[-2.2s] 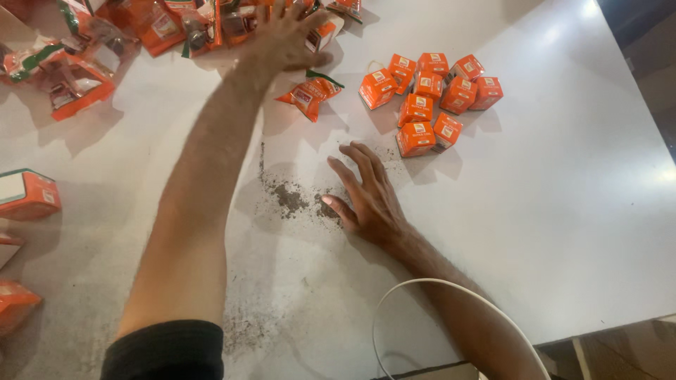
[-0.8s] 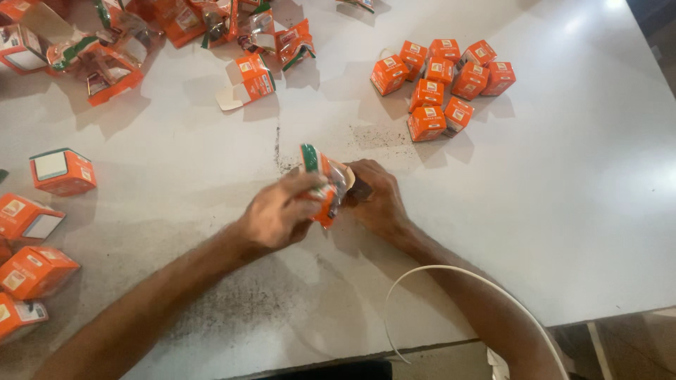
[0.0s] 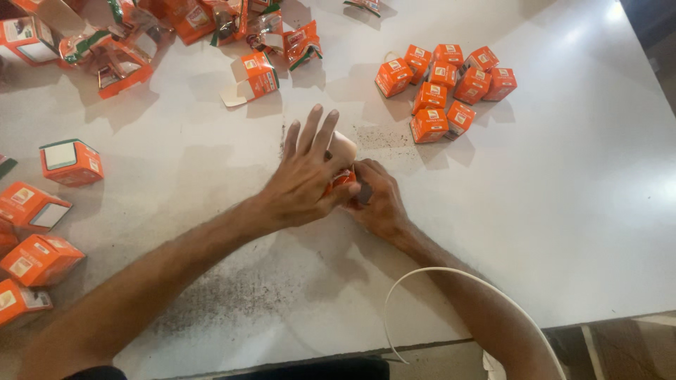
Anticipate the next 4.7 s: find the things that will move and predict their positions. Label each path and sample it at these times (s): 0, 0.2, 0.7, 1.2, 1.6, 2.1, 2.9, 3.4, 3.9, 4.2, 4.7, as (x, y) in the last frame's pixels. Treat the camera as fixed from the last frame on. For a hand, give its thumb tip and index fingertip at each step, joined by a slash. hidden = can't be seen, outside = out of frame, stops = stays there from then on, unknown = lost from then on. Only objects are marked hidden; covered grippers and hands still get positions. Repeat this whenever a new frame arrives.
small orange carton: (344, 179) (342, 178) (340, 180) (338, 179) (335, 178) (338, 178) (409, 91) stops
small orange carton: (257, 76) (257, 76) (257, 76) (257, 76) (257, 76) (257, 76) (211, 72) (349, 160) (338, 177) (344, 177) (335, 173)
orange and green plastic packet: (302, 44) (302, 44) (302, 44) (302, 44) (302, 44) (302, 44) (302, 44) (305, 36) (297, 130) (337, 176) (330, 175)
left hand: (354, 191)/(346, 160) (323, 200)/(328, 169) (344, 174)/(334, 146) (338, 174)/(334, 160) (333, 162)/(327, 168) (329, 198)/(340, 173) (245, 104)/(216, 52) (316, 81)/(330, 36) (293, 154)/(300, 133) (327, 191)/(337, 173) (330, 171)/(324, 160)
right hand: (339, 199)/(344, 169) (331, 201)/(342, 167) (333, 202)/(344, 170) (334, 197)/(350, 165) (332, 196)/(339, 170) (336, 197)/(358, 167) (361, 164)/(392, 122) (342, 180)/(366, 136) (332, 201)/(344, 168) (338, 203)/(344, 169) (330, 200)/(343, 170)

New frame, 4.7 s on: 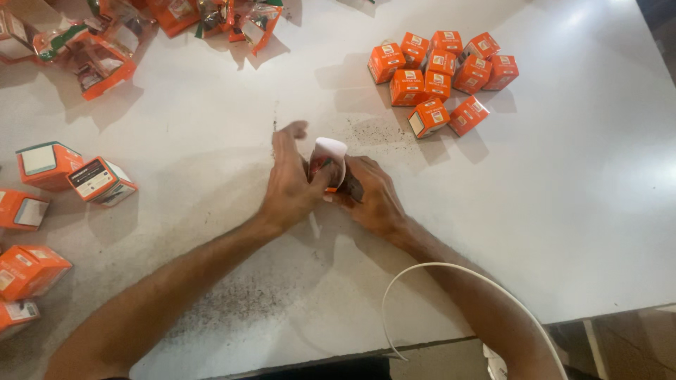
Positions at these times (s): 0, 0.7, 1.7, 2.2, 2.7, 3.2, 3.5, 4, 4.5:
small orange carton: (331, 169) (328, 171) (338, 162) (413, 95) stops
small orange carton: hidden hidden hidden outside (247, 5) (348, 150) (343, 160) (349, 174) (335, 166)
orange and green plastic packet: (260, 24) (260, 24) (260, 24) (289, 62) (281, 109) (296, 97) (303, 125) (340, 169) (336, 170)
orange and green plastic packet: hidden hidden (214, 13) (235, 33) (233, 58) stops
left hand: (326, 166)/(320, 155) (320, 162)/(318, 162) (320, 181)/(322, 160) (304, 84)/(290, 52) (259, 24)/outside (314, 108)/(293, 79) (297, 137)/(296, 117) (332, 197)/(342, 164) (330, 162)/(322, 138)
right hand: (327, 196)/(340, 165) (330, 193)/(335, 168) (339, 178)/(343, 144) (358, 166)/(378, 120) (353, 174)/(365, 130) (345, 169)/(364, 130) (338, 179)/(350, 145) (331, 193)/(338, 157) (331, 191)/(341, 153)

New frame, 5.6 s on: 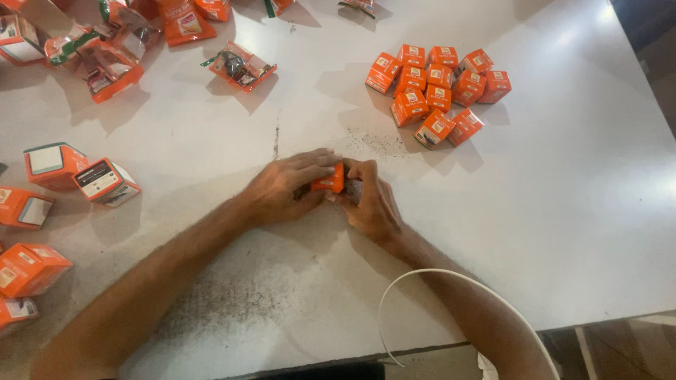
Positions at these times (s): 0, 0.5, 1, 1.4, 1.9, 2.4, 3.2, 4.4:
small orange carton: (331, 177) (333, 173) (373, 125) stops
small orange carton: (213, 8) (213, 8) (257, 5) (353, 160) (331, 169) (333, 178) (324, 177) (324, 186)
orange and green plastic packet: (240, 66) (240, 66) (240, 66) (240, 66) (292, 145) (328, 178) (326, 177) hidden
left hand: (320, 194)/(329, 173) (320, 201)/(331, 179) (291, 11)/outside (324, 126)/(320, 61) (296, 155)/(282, 141) (321, 201)/(329, 175) (322, 172)/(321, 166) (321, 206)/(318, 189)
right hand: (329, 193)/(355, 171) (337, 185)/(347, 152) (361, 167)/(394, 126) (337, 185)/(364, 135) (337, 192)/(351, 146) (328, 206)/(334, 170) (329, 200)/(336, 164) (327, 203)/(345, 182)

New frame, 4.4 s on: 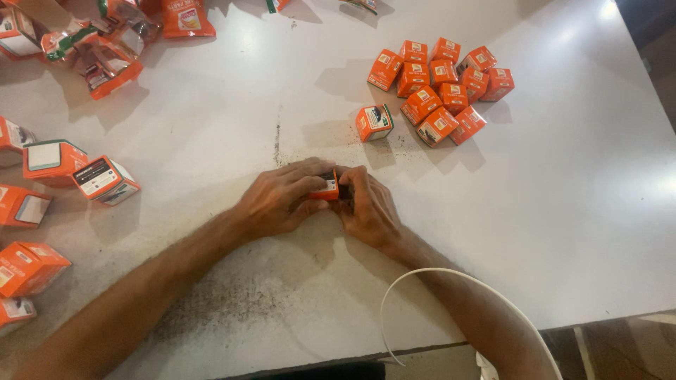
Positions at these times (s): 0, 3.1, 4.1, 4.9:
small orange carton: (325, 185) (413, 47) stops
small orange carton: hidden (242, 101) (257, 63) (352, 174)
orange and green plastic packet: hidden hidden (308, 113) (321, 118)
orange and green plastic packet: hidden hidden (295, 70) (265, 89)
left hand: (321, 204)/(319, 186) outside (275, 79)/(267, 38) (328, 125)/(329, 112)
right hand: (327, 201)/(346, 180) (308, 40)/(288, 18) (321, 91)/(341, 55) (362, 197)/(361, 154)

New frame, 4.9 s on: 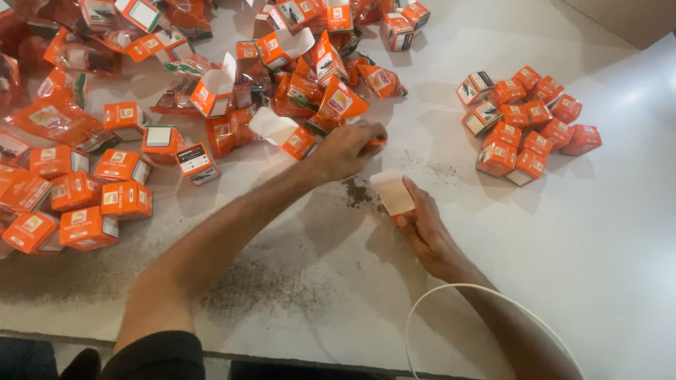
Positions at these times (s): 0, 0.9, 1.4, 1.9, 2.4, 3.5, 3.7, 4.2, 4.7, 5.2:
small orange carton: (396, 197) (375, 212) (368, 208) (376, 215) (375, 212) (479, 128) stops
small orange carton: (289, 137) (289, 137) (289, 137) (289, 137) (289, 137) (373, 202) (383, 214) (373, 209) (378, 205) (372, 207)
orange and green plastic packet: (374, 141) (360, 214) (360, 213) hidden hidden hidden hidden hidden hidden hidden
orange and green plastic packet: (338, 104) (338, 104) (338, 104) (338, 104) (338, 104) (360, 148) (370, 225) (370, 205) (378, 202) (370, 206)
left hand: (380, 149)/(383, 137) (370, 225)/(371, 213) (361, 220)/(370, 204) (356, 225)/(379, 207) (364, 244)/(363, 225) (344, 169)/(343, 150) (361, 229)/(344, 225) (374, 223)/(370, 216) (368, 216)/(367, 190) (366, 202)/(351, 166)
right hand: (402, 221)/(408, 179) (364, 238)/(372, 208) (370, 239)/(373, 212) (367, 235)/(383, 216) (367, 236)/(386, 213) (370, 224)/(380, 193) (367, 233)/(376, 201) (367, 233)/(376, 197) (366, 231)/(380, 195) (366, 231)/(386, 200)

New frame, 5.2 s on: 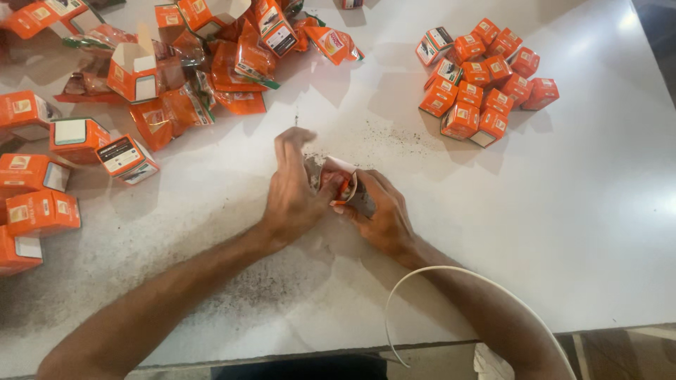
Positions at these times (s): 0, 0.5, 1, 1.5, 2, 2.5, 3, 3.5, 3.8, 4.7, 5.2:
small orange carton: (338, 184) (334, 184) (338, 187) (344, 191) (423, 109) stops
small orange carton: (133, 72) (133, 72) (133, 72) (133, 72) (218, 71) (324, 189) (342, 184) (343, 188) (332, 186) (328, 192) (334, 197)
orange and green plastic packet: (170, 114) (170, 114) (170, 114) (170, 114) (186, 108) (199, 104) (334, 193) (346, 192) (333, 189) hidden hidden
left hand: (332, 178)/(313, 142) (328, 190)/(332, 179) (324, 193)/(344, 177) (337, 215)/(337, 199) (225, 116)/(211, 107) (209, 123)/(204, 88) (327, 201)/(340, 180) (346, 193)/(344, 176) (338, 191)/(317, 151) (327, 185)/(323, 183) (327, 210)/(338, 185)
right hand: (335, 208)/(353, 174) (337, 205)/(333, 172) (337, 204)/(345, 185) (341, 207)/(348, 183) (332, 208)/(350, 155) (331, 210)/(335, 179) (338, 213)/(342, 177) (339, 215)/(344, 174) (333, 214)/(347, 173) (333, 213)/(336, 188) (336, 217)/(356, 192)

